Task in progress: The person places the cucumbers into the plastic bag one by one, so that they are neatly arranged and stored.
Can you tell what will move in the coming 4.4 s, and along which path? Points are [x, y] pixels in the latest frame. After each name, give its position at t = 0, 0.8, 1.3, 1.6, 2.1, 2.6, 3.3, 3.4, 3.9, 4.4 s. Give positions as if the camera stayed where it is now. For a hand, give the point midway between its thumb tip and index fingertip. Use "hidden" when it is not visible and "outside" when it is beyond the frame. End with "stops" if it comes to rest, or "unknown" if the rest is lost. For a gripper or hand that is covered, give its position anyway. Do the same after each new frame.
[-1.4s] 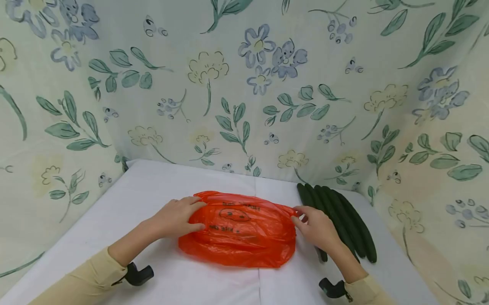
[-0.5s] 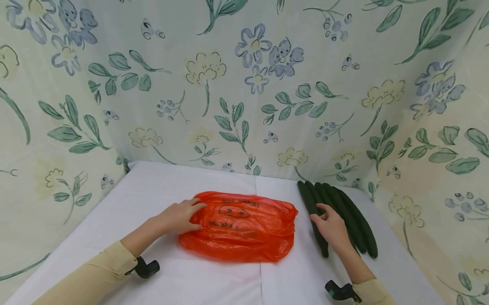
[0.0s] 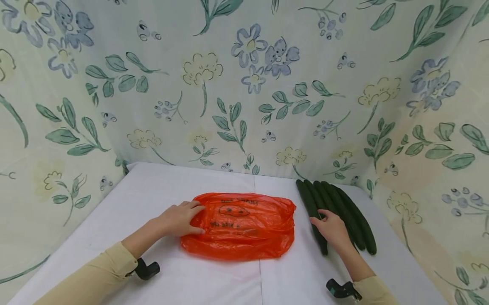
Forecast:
dark green cucumber: [313, 214] [312, 214] [312, 214] [312, 214] [312, 214] [311, 212] [298, 205] [295, 204] [279, 201] [261, 205]
right hand: [320, 216] [322, 222] [322, 223] [322, 224] [321, 221] [322, 218] [308, 209] [305, 208] [292, 207] [274, 211]

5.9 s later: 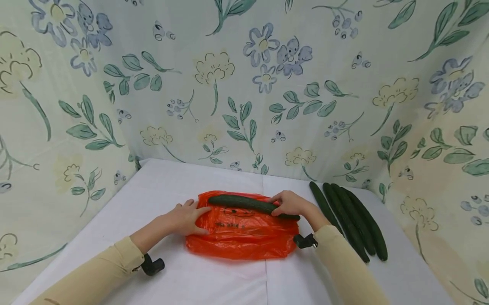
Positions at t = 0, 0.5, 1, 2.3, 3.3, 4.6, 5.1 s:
slender dark green cucumber: [335, 221] [335, 221] [335, 221] [335, 221] [335, 221] [317, 212] [317, 214]
right hand: [274, 211] [283, 214] [285, 211] [309, 206] [338, 216] [327, 221] [328, 224]

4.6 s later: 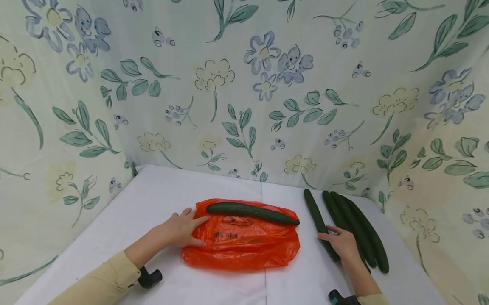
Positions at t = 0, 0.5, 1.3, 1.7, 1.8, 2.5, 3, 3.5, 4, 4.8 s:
slender dark green cucumber: [321, 226] [321, 227] [323, 225] [322, 219] [319, 217] [302, 208] [281, 206] [262, 213] [251, 219] [251, 221]
right hand: [328, 231] [328, 233] [330, 229] [329, 223] [328, 221] [312, 214] [295, 214] [278, 218] [266, 222] [265, 226]

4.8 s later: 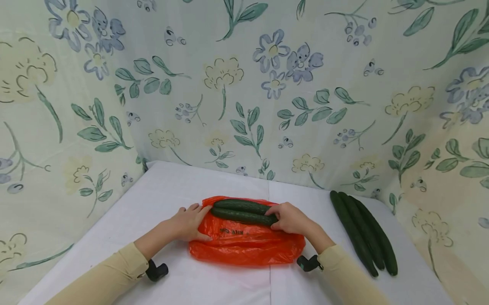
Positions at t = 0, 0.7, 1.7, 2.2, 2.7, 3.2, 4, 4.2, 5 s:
right hand: [271, 224] [280, 219] [329, 216] [348, 221] [364, 232] [364, 240] [360, 245] [360, 245] [354, 243]

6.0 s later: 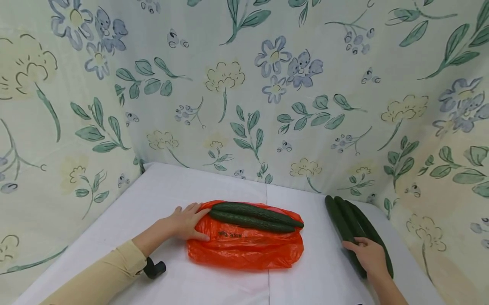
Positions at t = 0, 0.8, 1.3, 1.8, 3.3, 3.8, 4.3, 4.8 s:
long dark green cucumber: [345, 235] [341, 226] [334, 219] [317, 214] [256, 224] [255, 227] stops
right hand: [354, 241] [347, 232] [341, 225] [327, 222] [276, 230] [274, 232] [274, 234] [284, 223]

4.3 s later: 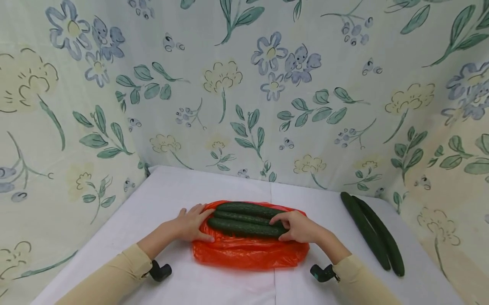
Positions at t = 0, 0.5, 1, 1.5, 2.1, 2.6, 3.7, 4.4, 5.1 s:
dark green cucumber: [368, 230] [368, 230] [368, 230] [368, 230] [368, 230] [368, 230] [357, 229] stops
right hand: [277, 233] [288, 222] [317, 210] [348, 207] [376, 215] [382, 227] [371, 232] [366, 234] [366, 237]

